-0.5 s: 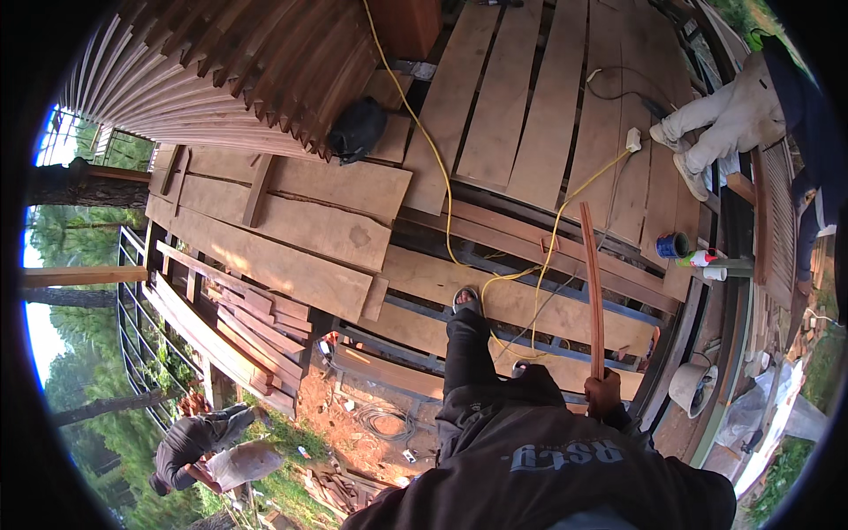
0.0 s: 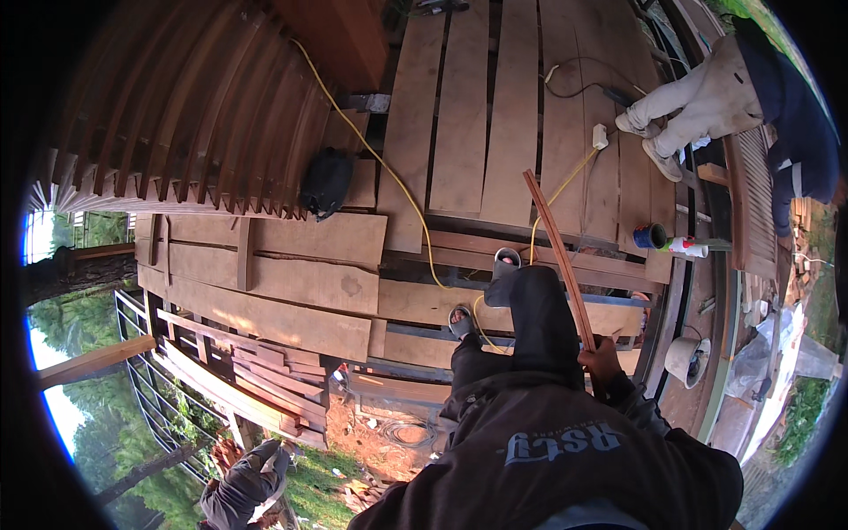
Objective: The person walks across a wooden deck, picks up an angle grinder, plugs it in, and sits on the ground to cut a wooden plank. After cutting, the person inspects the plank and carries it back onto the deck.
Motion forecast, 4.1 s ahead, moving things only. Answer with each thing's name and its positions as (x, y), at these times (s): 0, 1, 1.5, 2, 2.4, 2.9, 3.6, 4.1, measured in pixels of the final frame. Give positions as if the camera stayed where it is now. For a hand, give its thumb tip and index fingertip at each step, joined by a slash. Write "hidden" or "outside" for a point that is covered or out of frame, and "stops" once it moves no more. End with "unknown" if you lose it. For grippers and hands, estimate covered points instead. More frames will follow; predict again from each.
narrow reddish wooden plank: (566, 272) (605, 103) (665, 96) (658, 73) (646, 60) (624, 31) outside outside
left hand: (439, 409)/(438, 407) (486, 300)/(482, 295) (485, 129)/(485, 133) (515, 64)/(512, 70) (527, 15)/(527, 23) outside outside outside
right hand: (581, 356)/(583, 351) (643, 179)/(644, 182) (691, 148)/(689, 161) (684, 120)/(686, 121) (667, 93)/(665, 96) (643, 48)/(650, 61) outside outside

